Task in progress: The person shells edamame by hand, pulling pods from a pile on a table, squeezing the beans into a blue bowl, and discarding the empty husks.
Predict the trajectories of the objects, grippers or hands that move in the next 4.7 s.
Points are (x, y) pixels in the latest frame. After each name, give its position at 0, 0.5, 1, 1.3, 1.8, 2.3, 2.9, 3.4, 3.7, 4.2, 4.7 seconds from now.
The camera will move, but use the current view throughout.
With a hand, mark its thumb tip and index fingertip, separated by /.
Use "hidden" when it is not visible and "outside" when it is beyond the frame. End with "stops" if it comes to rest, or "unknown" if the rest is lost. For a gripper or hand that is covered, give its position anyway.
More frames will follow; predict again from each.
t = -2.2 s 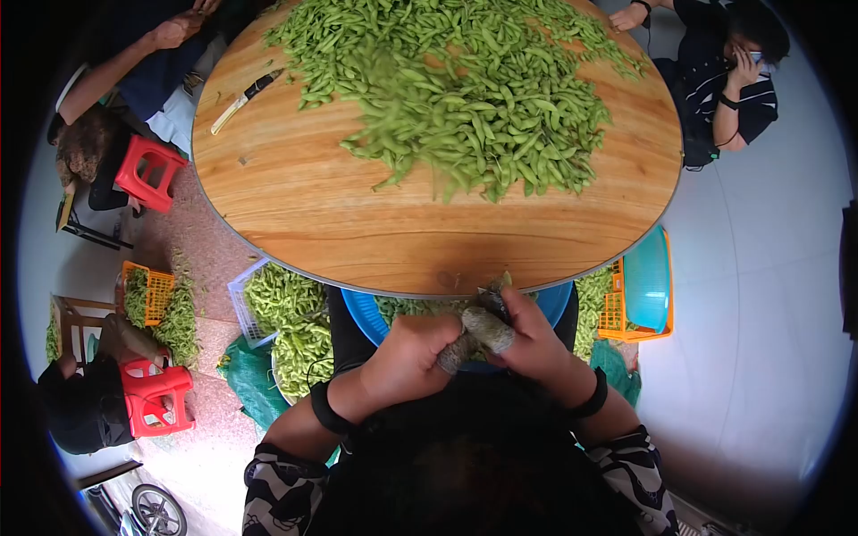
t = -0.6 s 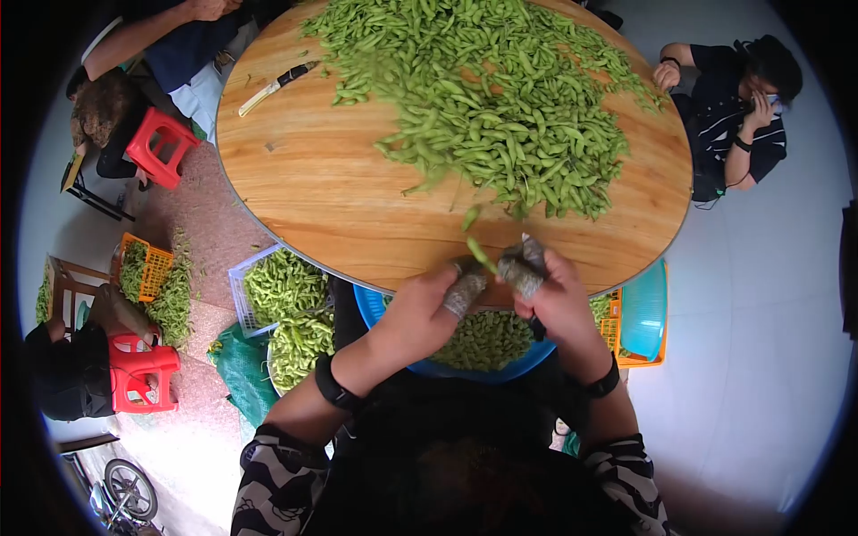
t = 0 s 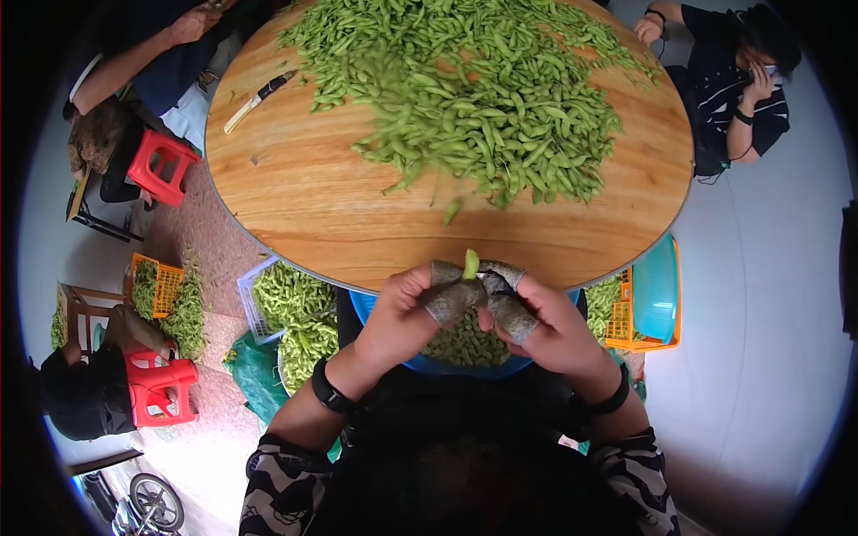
green edamame pod: (471, 265) (475, 292) (478, 285) (486, 287) (454, 289) (438, 309) hidden hidden hidden hidden hidden
green edamame pod: (452, 210) (452, 210) (452, 210) (452, 210) (452, 210) (452, 210) (450, 254) (469, 281) (470, 295) (468, 304) (475, 282)
left hand: (467, 294)/(473, 286) (457, 316)/(463, 308) (459, 306)/(463, 300) (464, 318)/(472, 309) (428, 307)/(431, 307) (420, 322)/(425, 330) (421, 301)/(440, 289) (466, 307)/(469, 295) (464, 314)/(464, 304) (457, 320)/(461, 306) (452, 309)/(452, 296)
right hand: (501, 320)/(484, 303) (501, 326)/(471, 296) (504, 315)/(485, 286) (491, 312)/(504, 256) (490, 327)/(496, 303) (469, 314)/(466, 296) (446, 274)/(445, 263) (491, 314)/(472, 272) (489, 317)/(466, 295) (488, 322)/(465, 300) (497, 321)/(484, 286)

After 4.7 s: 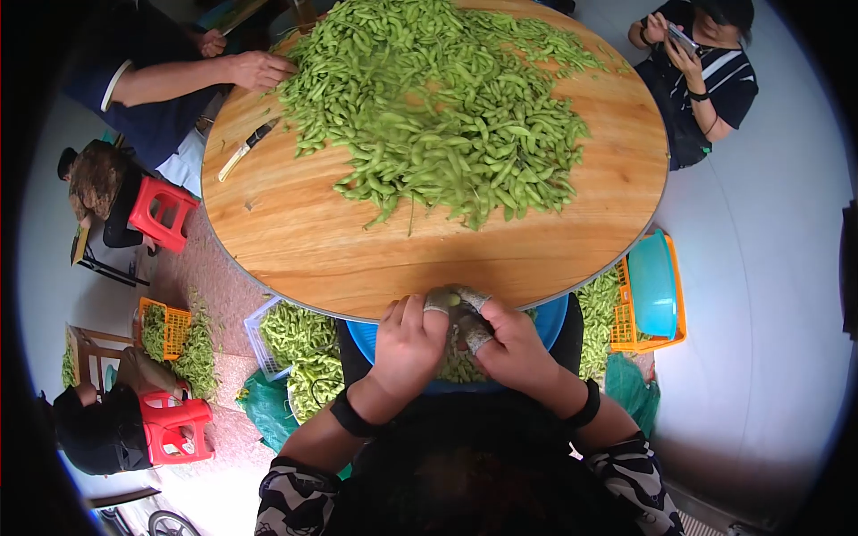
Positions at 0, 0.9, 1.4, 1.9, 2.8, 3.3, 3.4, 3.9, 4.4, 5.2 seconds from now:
green edamame pod: hidden hidden hidden hidden (443, 253) (458, 286) (459, 288) (455, 338) (447, 333) (436, 324)
left hand: (434, 328)/(432, 316) (441, 321)/(451, 308) (434, 325)/(439, 317) (317, 356)/(307, 357) (427, 273)/(435, 256) (450, 310)/(458, 297) (446, 313)/(452, 297) (439, 346)/(443, 343) (439, 369)/(440, 365) (436, 332)/(439, 315)
right hand: (476, 335)/(460, 305) (461, 320)/(462, 296) (464, 333)/(462, 309) (464, 228)/(465, 206) (493, 254)/(493, 226) (487, 319)/(463, 283) (484, 318)/(462, 283) (471, 352)/(454, 337) (479, 368)/(464, 358) (460, 349)/(460, 326)

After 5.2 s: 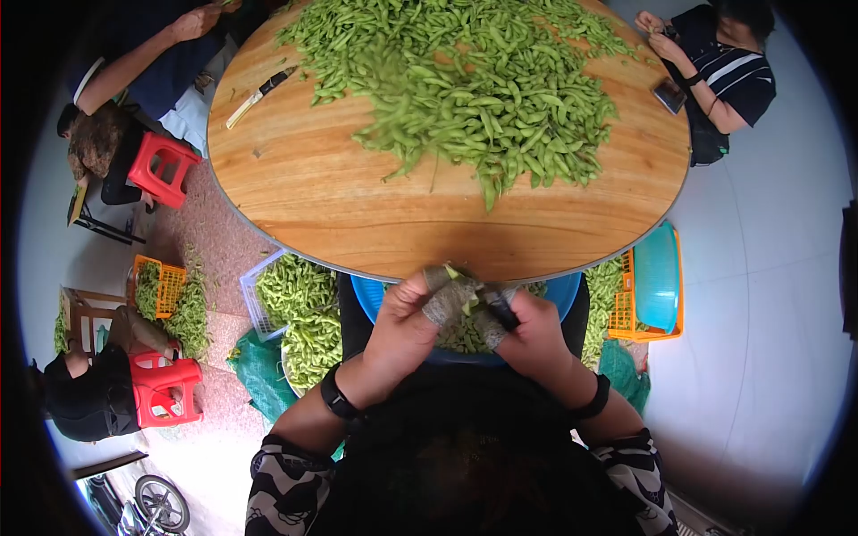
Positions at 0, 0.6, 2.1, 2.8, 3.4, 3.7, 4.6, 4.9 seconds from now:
green edamame pod: (460, 285) (470, 285) (479, 328) (464, 327) hidden hidden hidden hidden
green edamame pod: hidden (490, 196) (490, 196) (490, 196) (499, 194) (489, 239) (482, 269) (477, 279)
left hand: (462, 293)/(465, 275) (461, 307)/(467, 314) (479, 343)/(472, 342) (444, 346)/(448, 340) (410, 311)/(418, 290) (486, 280)/(494, 270) (472, 290)/(474, 275) (469, 309)/(464, 297)
right hand: (481, 314)/(483, 289) (495, 326)/(480, 294) (488, 321)/(495, 304) (479, 337)/(478, 316) (500, 221)/(522, 200) (500, 281)/(511, 256) (494, 293)/(479, 259) (492, 303)/(472, 274)

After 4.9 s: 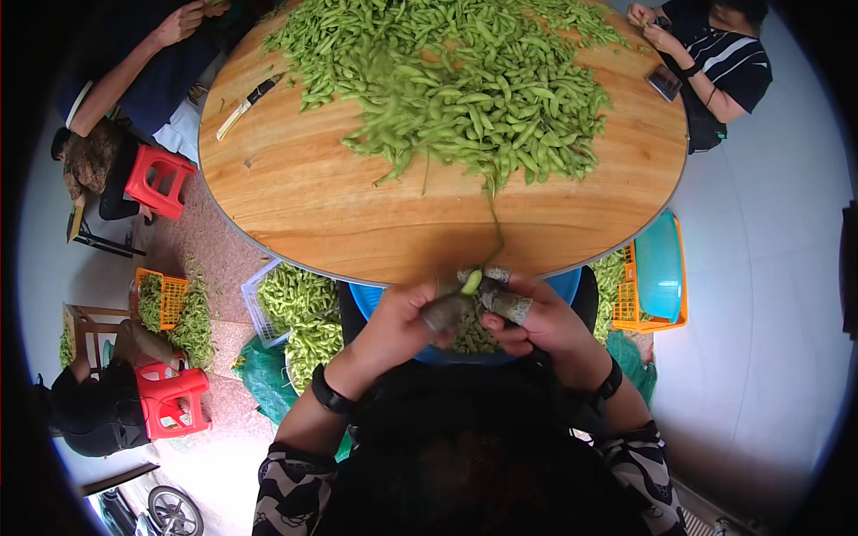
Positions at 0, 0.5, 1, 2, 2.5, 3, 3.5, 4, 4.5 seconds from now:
green edamame pod: (472, 283) (468, 289) (472, 310) (298, 261) hidden hidden hidden hidden hidden
green edamame pod: hidden hidden hidden hidden hidden (421, 228) (461, 264) (471, 271) (473, 290)
left hand: (465, 313)/(460, 301) (449, 316)/(457, 321) (440, 344)/(455, 331) (295, 279)/(299, 258) (302, 273)/(300, 256) (419, 248)/(431, 237) (453, 290)/(464, 282) (460, 297)/(469, 283) (466, 313)/(470, 299)
right hand: (488, 307)/(467, 278) (491, 319)/(479, 289) (490, 323)/(499, 295) (424, 202)/(434, 188) (454, 220)/(450, 197) (470, 326)/(452, 299) (498, 314)/(475, 268) (494, 312)/(470, 272) (492, 312)/(469, 283)

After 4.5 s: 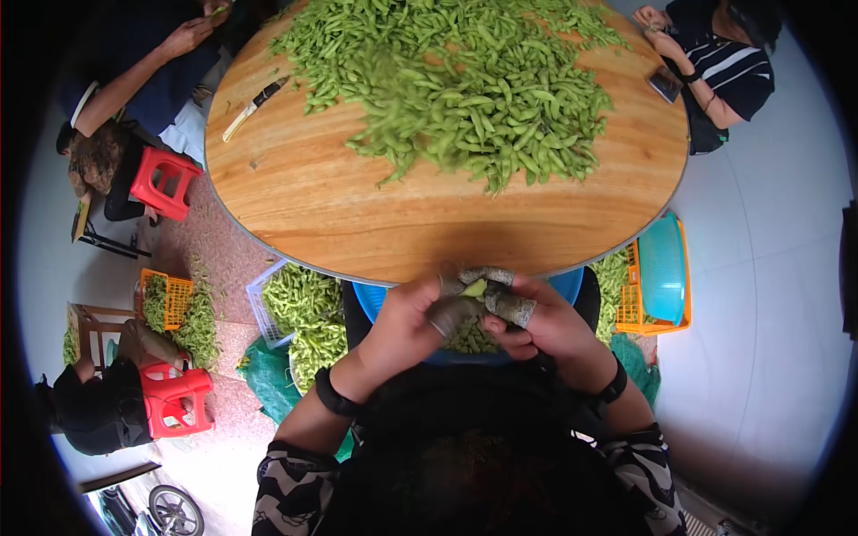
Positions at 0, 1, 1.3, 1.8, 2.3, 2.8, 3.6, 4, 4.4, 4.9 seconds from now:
green edamame pod: (473, 288) (423, 298) hidden hidden hidden hidden hidden hidden hidden hidden
green edamame pod: hidden hidden hidden (450, 236) (461, 252) (466, 275) (471, 294) (449, 282) (468, 288) (447, 285)
left hand: (467, 311)/(470, 297) (417, 317)/(413, 308) (291, 298)/(267, 270) (442, 256)/(457, 242) (449, 279)/(461, 267) (448, 298)/(455, 280) (475, 318)/(475, 319) (433, 306)/(436, 296) (472, 312)/(473, 312) (423, 291)/(427, 297)
right hand: (492, 309)/(470, 281) (480, 313)/(482, 287) (462, 195)/(476, 178) (470, 268)/(477, 244) (490, 294)/(468, 253) (490, 299)/(465, 274) (493, 303)/(485, 281) (490, 314)/(487, 288) (475, 293)/(471, 297) (472, 292)/(471, 284)

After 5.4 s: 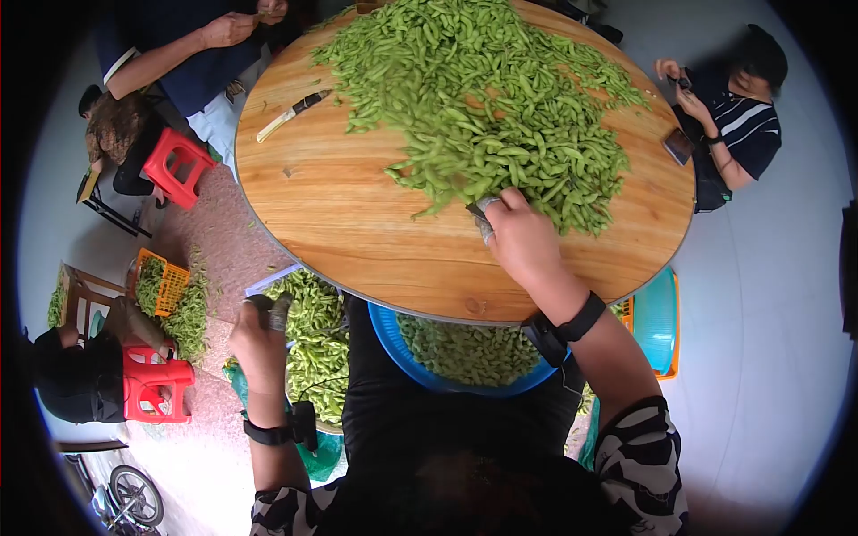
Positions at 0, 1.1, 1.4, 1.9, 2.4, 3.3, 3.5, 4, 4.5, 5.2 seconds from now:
green edamame pod: hidden (494, 301) (495, 316) (492, 309) (502, 316) (491, 312) (496, 319) (490, 313) (490, 319) (491, 333)
left hand: (282, 300)/(270, 310) (482, 325)/(491, 320) (477, 337)/(481, 325) (460, 329)/(468, 319) (488, 331)/(493, 322) (483, 333)/(488, 341) (485, 330)/(494, 335) (485, 338)/(490, 349) (484, 341)/(487, 328) (479, 319)/(489, 333)
right hand: (492, 233)/(491, 213) (514, 332)/(500, 301) (514, 342)/(491, 311) (507, 334)/(492, 312) (513, 334)/(496, 316) (496, 319)/(496, 317) (506, 317)/(499, 308) (500, 324)/(498, 316) (502, 319)/(504, 312) (513, 316)/(508, 312)

